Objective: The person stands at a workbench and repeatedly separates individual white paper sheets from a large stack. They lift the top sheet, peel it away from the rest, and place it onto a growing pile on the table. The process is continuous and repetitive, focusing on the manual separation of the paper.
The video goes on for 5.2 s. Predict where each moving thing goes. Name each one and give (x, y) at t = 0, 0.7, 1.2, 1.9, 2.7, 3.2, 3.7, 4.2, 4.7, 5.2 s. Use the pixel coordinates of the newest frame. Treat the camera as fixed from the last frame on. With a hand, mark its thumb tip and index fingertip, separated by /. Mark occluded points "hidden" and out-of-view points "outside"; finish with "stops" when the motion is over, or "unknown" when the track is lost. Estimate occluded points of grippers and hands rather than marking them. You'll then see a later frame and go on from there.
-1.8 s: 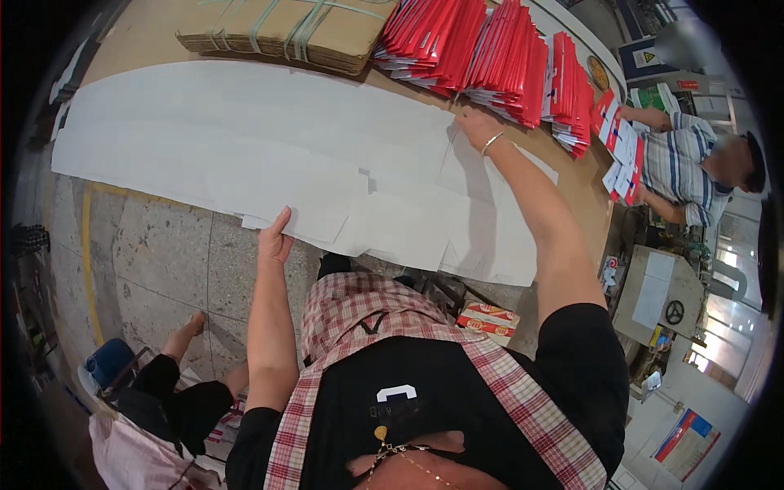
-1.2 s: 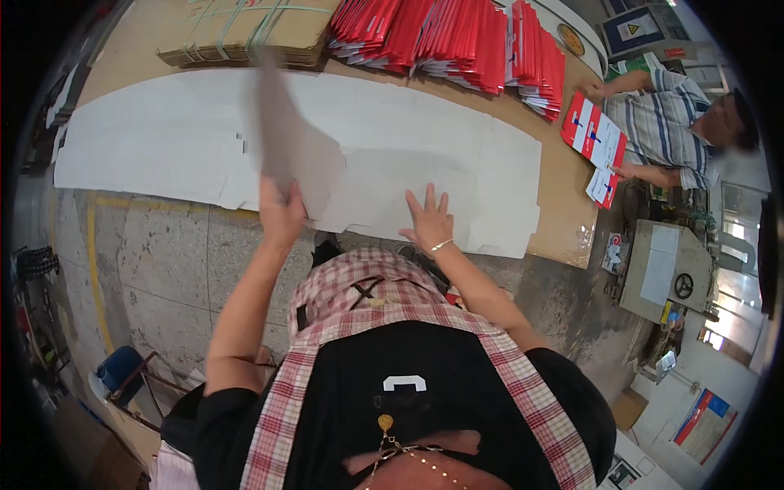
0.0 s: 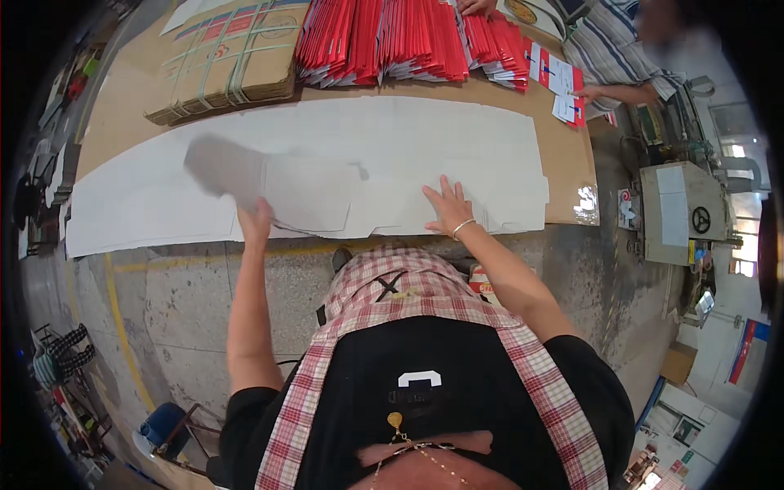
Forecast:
stack of white die-cut paper sheets: (361, 196) (386, 196) (382, 197) (369, 202) (335, 201) (315, 192) (336, 201) (320, 213) (332, 208) (328, 206)
left hand: (265, 199)/(255, 185) (271, 200)/(253, 182) (258, 207)/(256, 202) (271, 202)/(261, 186) (248, 211)/(257, 201) (257, 198)/(274, 200) (291, 220)/(298, 211) (250, 226)/(263, 214) (255, 221)/(263, 216) (269, 228)/(273, 216)
right hand: (431, 226)/(427, 187) (435, 232)/(433, 191) (446, 230)/(443, 191) (457, 233)/(453, 194) (340, 159)/(337, 139) (259, 172)/(262, 157) (396, 197)/(391, 165) (331, 194)/(330, 161) (292, 176)/(303, 171) (334, 176)/(334, 151)

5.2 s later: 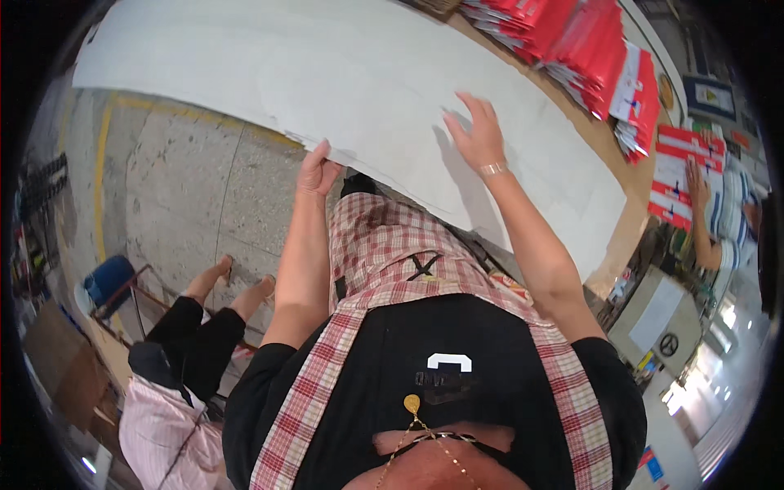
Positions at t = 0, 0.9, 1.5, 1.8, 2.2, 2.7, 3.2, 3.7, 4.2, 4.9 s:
stack of white die-cut paper sheets: (410, 153) (428, 161) (431, 162) (430, 161) (437, 167) (411, 151) (425, 137) (407, 137) stops
left hand: (319, 138)/(328, 123) (327, 119)/(325, 100) (321, 112)/(316, 89) (325, 114)/(324, 94) (337, 118)/(343, 77) (301, 96)/(298, 88) (315, 96)/(333, 94) (313, 111)/(322, 126) (307, 111)/(317, 124) (311, 118)/(318, 131)
right hand: (441, 125)/(457, 97) (459, 220)/(472, 187) (463, 223)/(477, 191) (466, 224)/(479, 191) (469, 227)/(482, 196) (472, 219)/(485, 190) (387, 74)/(403, 51) (366, 76)/(392, 64) (368, 77)/(392, 70) (365, 76)/(388, 71)

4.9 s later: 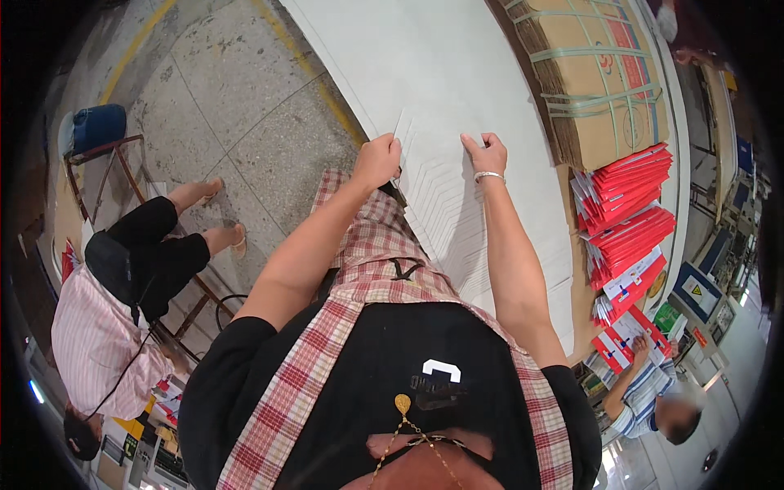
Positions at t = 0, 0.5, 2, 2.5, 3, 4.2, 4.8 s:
left hand: (397, 141)/(393, 155) (394, 149)/(382, 140) (395, 130)/(389, 96) (389, 165)/(377, 149) (400, 203)/(393, 197) (397, 187)/(403, 186) (402, 131)/(414, 137)
right hand: (461, 136)/(479, 145) (457, 132)/(474, 129) (456, 122)/(470, 131) (461, 132)/(475, 125) (457, 152)/(474, 142) (464, 148)/(479, 141) (461, 171)/(474, 162)

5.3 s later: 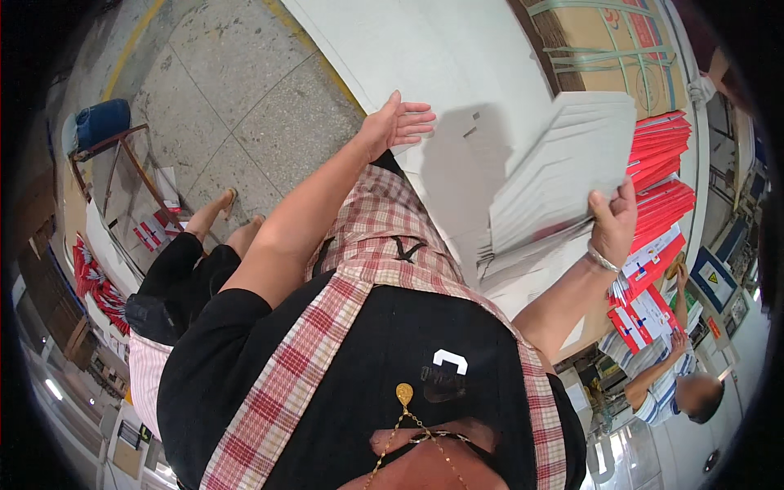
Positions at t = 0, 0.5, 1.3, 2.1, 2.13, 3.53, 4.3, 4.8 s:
stack of white die-cut paper sheets: (539, 227) (468, 204) (485, 225) (470, 222) (472, 221) (459, 218) (473, 214) (473, 213)
left hand: (398, 90)/(429, 108) (398, 91)/(412, 106) (471, 165)/(484, 184) (455, 149)/(470, 170) (455, 148)/(471, 170) (410, 129)/(395, 119) (415, 113)/(416, 80) (418, 114)/(416, 82)
right hand: (585, 186)/(599, 158) (470, 128)/(495, 114) (502, 170)/(529, 155) (489, 308)/(485, 281) (489, 307)/(486, 281) (519, 175)/(527, 165) (483, 126)/(496, 129) (481, 120)/(494, 123)

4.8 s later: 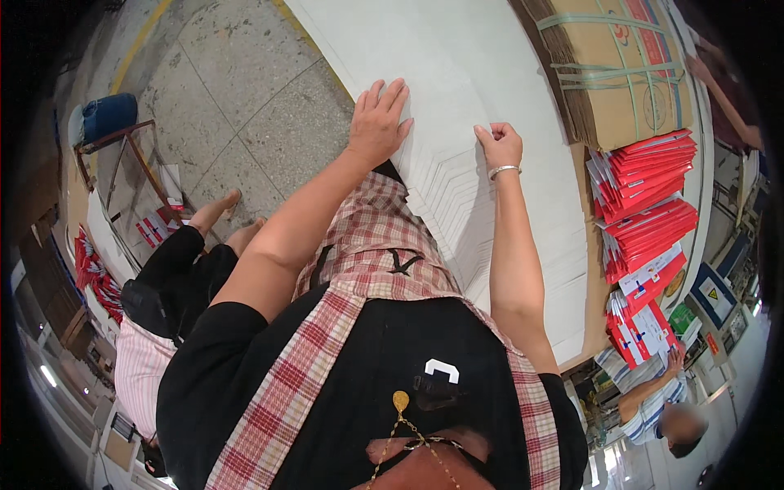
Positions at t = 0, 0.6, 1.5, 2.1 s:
left hand: (409, 122)/(407, 89) (406, 118)/(399, 80) (418, 189)/(414, 179) (415, 172)/(404, 164)
right hand: (474, 128)/(487, 130) (472, 109)/(481, 113) (468, 120)/(481, 104) (479, 131)/(498, 129)

